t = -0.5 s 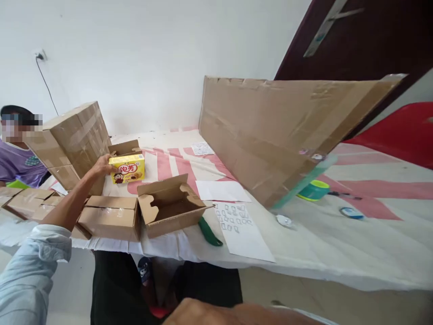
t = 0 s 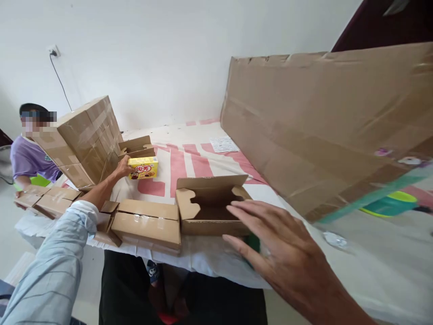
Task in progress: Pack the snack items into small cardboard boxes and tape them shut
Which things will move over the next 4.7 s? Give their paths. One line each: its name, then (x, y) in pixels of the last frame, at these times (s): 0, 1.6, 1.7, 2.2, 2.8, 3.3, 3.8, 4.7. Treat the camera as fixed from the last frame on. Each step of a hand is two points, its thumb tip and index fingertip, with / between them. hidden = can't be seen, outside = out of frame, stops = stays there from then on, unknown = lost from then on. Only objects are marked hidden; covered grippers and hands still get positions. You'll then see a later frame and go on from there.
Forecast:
yellow snack box: (143, 168) (120, 181) (120, 181) (120, 181) (120, 181) hidden hidden hidden
taped small cardboard box: (147, 225) (119, 223) (123, 224) (123, 224) (123, 225) (123, 225) (123, 225) (127, 217)
left hand: (136, 172)/(132, 163) (123, 232)/(131, 202) (127, 236)/(136, 206) (122, 241)/(139, 210) (138, 200)/(142, 192) (134, 195)/(140, 182) (134, 174)/(136, 174) (112, 228)/(133, 200)
right hand: (233, 234)/(225, 212) (205, 227)/(192, 227) (203, 225)/(191, 226) (189, 210)/(183, 212) (153, 191)/(152, 196) (169, 205)/(167, 193) (174, 220)/(172, 212) (197, 228)/(193, 219)

